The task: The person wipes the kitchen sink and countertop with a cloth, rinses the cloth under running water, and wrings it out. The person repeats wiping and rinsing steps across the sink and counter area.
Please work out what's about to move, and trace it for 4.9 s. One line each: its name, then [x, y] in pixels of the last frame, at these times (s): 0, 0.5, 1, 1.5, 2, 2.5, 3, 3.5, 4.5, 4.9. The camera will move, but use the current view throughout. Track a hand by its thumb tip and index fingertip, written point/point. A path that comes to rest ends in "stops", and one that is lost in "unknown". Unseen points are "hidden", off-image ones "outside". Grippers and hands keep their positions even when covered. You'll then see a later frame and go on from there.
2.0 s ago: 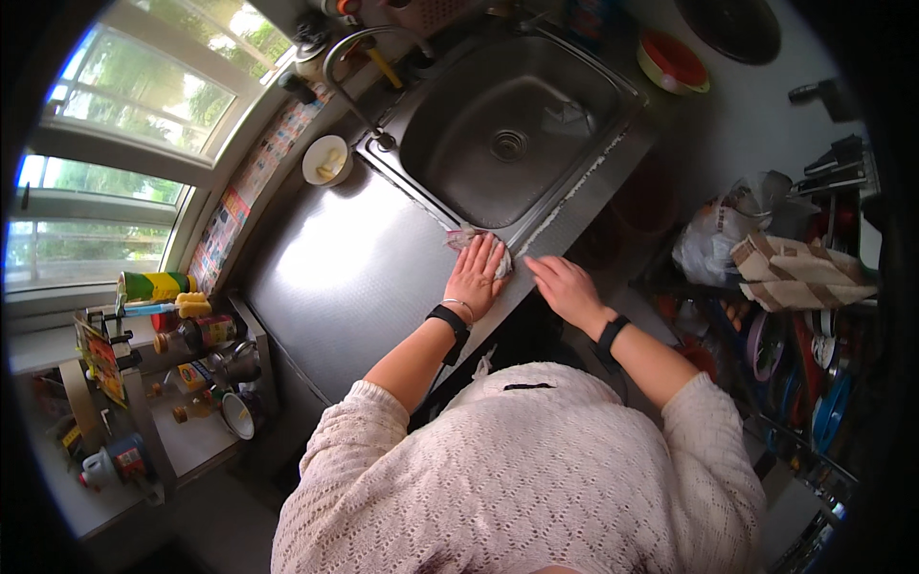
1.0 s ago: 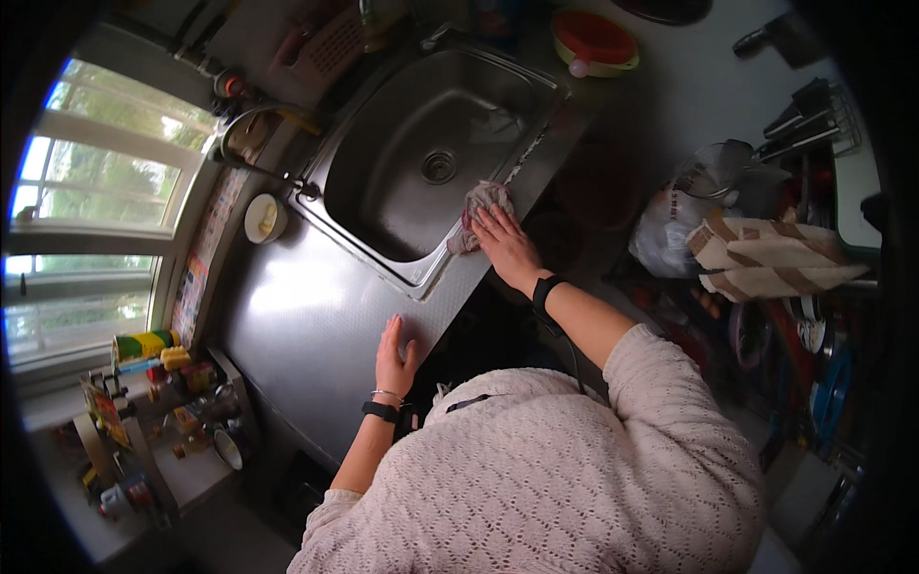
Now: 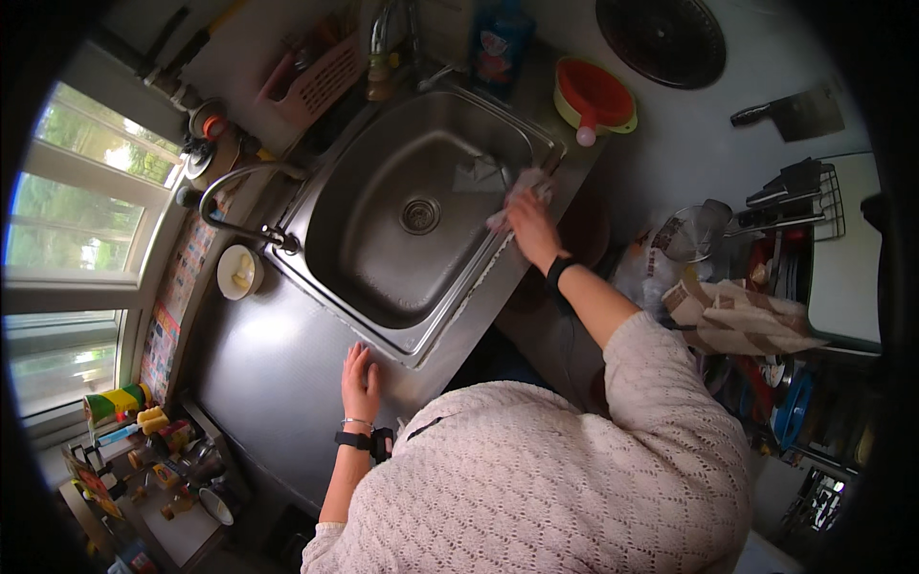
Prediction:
pink and white cloth: [524, 194] [542, 151] [495, 223] [496, 218] [465, 223] [522, 173] [469, 106] [479, 147] [415, 322] [526, 166]
left hand: [373, 367]/[367, 349] [377, 346]/[372, 331] [383, 334]/[378, 321] [390, 327]/[384, 314] [385, 333]/[379, 321] [388, 337]/[382, 325] [395, 327]/[387, 315] [389, 331]/[381, 320] [376, 346]/[373, 333] [386, 331]/[385, 317]
right hand: [514, 215]/[512, 206] [540, 164]/[537, 156] [500, 227]/[498, 226] [492, 239]/[491, 234] [460, 229]/[465, 228] [521, 182]/[516, 178] [479, 109]/[478, 113] [468, 137]/[469, 135] [449, 330]/[437, 331] [530, 185]/[523, 178]

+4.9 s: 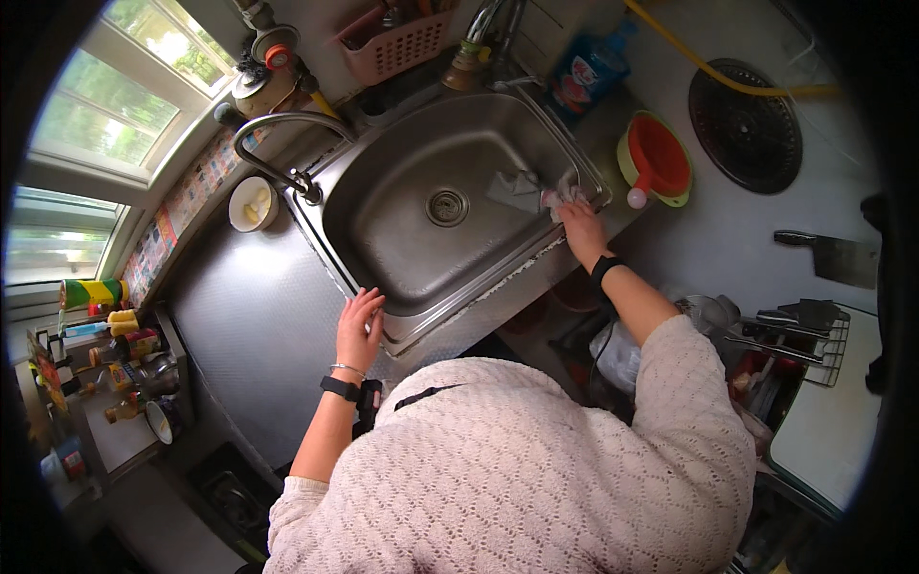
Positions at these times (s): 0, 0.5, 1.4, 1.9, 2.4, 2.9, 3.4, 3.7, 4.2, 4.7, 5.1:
pink and white cloth: [564, 198] [418, 299] [436, 170] [447, 166] [432, 166] [436, 183] [430, 180] [432, 175] [411, 173] [415, 177] [454, 162]
left hand: [377, 312]/[381, 298] [388, 308]/[389, 294] [437, 161]/[427, 162] [431, 157]/[430, 157] [440, 164]/[423, 160] [423, 194]/[407, 177] [415, 167]/[414, 166] [427, 159]/[428, 160] [375, 164]/[377, 165] [433, 196]/[400, 151] [438, 185]/[430, 170]
right hand: [561, 217]/[557, 209] [437, 316]/[427, 305] [509, 103]/[509, 84] [496, 126]/[499, 101] [436, 171]/[436, 170] [452, 171]/[453, 158] [446, 174]/[438, 163] [435, 179]/[425, 157] [454, 176]/[455, 169] [428, 162]/[418, 161] [489, 137]/[491, 129]

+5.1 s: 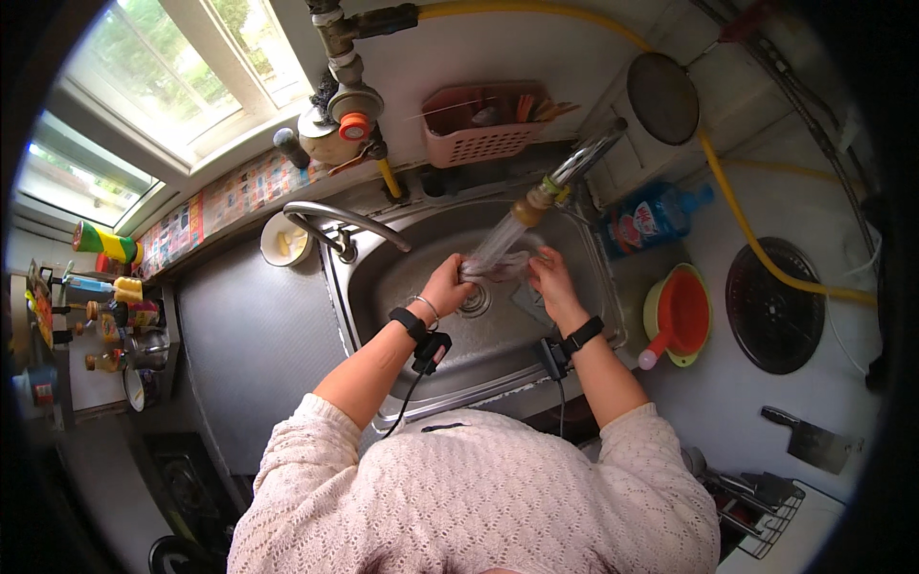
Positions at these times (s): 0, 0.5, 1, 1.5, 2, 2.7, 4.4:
pink and white cloth: [495, 265] [469, 282] [461, 283] [455, 339] [442, 330] [443, 333] [458, 306]
left hand: [474, 285]/[471, 266] [462, 290]/[462, 270] [457, 294]/[458, 271] [449, 341]/[467, 313] [442, 339]/[435, 318] [436, 336]/[430, 327] [438, 307]/[436, 298]
right hand: [537, 253]/[541, 243] [595, 208]/[588, 211] [463, 306]/[453, 291] [450, 352]/[451, 351] [441, 338]/[444, 320] [443, 340]/[450, 339] [462, 315]/[456, 311]

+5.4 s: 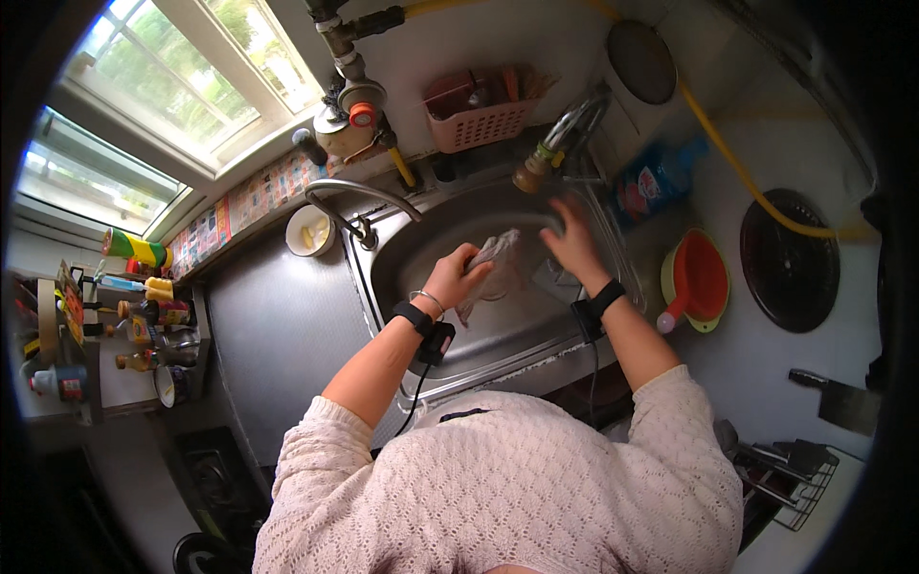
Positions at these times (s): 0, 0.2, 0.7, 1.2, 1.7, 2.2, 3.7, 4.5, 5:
pink and white cloth: [491, 267] [481, 232] [495, 232] [488, 232] [503, 221] [508, 235] [485, 243] [487, 285] [473, 292]
left hand: [490, 268]/[480, 257] [494, 242]/[485, 235] [496, 241]/[496, 232] [477, 238]/[473, 231] [493, 228]/[491, 215] [497, 264]/[489, 232] [481, 253]/[495, 227] [470, 303]/[490, 242] [460, 310]/[487, 272]
right hand: [547, 228]/[551, 201] [592, 194]/[595, 176] [509, 240]/[497, 211] [496, 228]/[491, 233] [497, 225]/[491, 216] [527, 213]/[517, 207] [592, 184]/[589, 183] [491, 260]/[467, 275] [462, 332]/[468, 328]

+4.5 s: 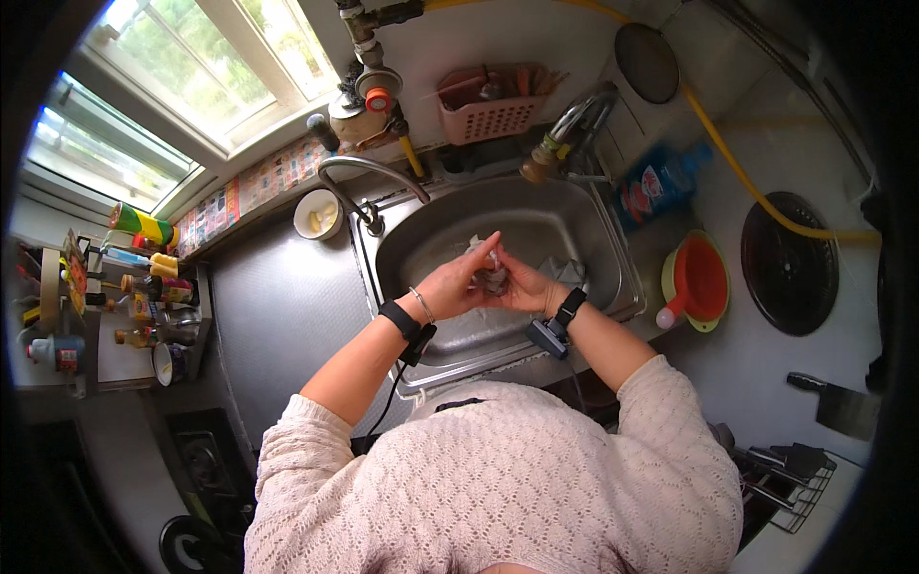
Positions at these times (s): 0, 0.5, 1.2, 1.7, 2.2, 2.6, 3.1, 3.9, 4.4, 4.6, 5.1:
pink and white cloth: [490, 273] [476, 281] [460, 290] hidden hidden hidden [453, 284] [488, 289] [441, 306] [420, 286] [450, 295]
left hand: [473, 290]/[495, 230] [462, 298]/[490, 260] [454, 298]/[455, 260] [450, 306]/[448, 292] [454, 308]/[450, 304] [461, 306]/[454, 301] [459, 295]/[457, 283] [454, 304]/[452, 293] [441, 273]/[439, 273] [474, 300]/[472, 309] [452, 273]/[453, 270]
right hand: [495, 249]/[471, 263] [463, 319]/[470, 316] [460, 302]/[465, 287] [460, 312]/[459, 307] [460, 303]/[459, 296] [458, 293]/[461, 291] [460, 291]/[458, 270] [518, 275]/[515, 274] [486, 303]/[486, 291] [471, 312]/[467, 300] [444, 311]/[435, 293]

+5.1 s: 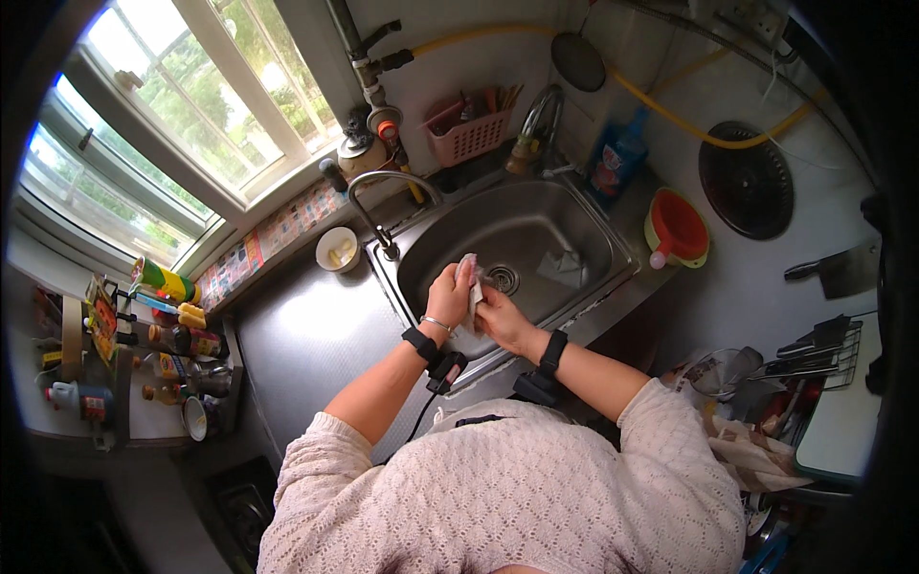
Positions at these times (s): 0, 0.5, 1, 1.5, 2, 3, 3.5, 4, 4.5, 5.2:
pink and white cloth: [471, 287] [486, 269] [494, 255] [484, 308] [523, 328] [579, 309] [524, 351] [449, 391] [392, 350] [396, 353]
grey scouring pad: [560, 267] [560, 267] [560, 267] [560, 267] [560, 267] [560, 267] [560, 267] [560, 267] [549, 264] [508, 267]
left hand: [469, 267]/[468, 267] [476, 279]/[486, 266] [486, 294]/[479, 269] [461, 290]/[471, 305] [475, 328]/[472, 325] [445, 337]/[443, 333] [443, 348]/[444, 344] [442, 374]/[440, 335] [386, 366]/[386, 344] [391, 360]/[385, 334]
right hand: [469, 302]/[458, 288] [485, 268]/[486, 253] [492, 267]/[483, 269] [481, 338]/[471, 320] [542, 337]/[532, 328] [575, 341]/[571, 329] [517, 375]/[508, 368] [439, 365]/[434, 356] [540, 269]/[544, 264] [520, 259]/[519, 259]

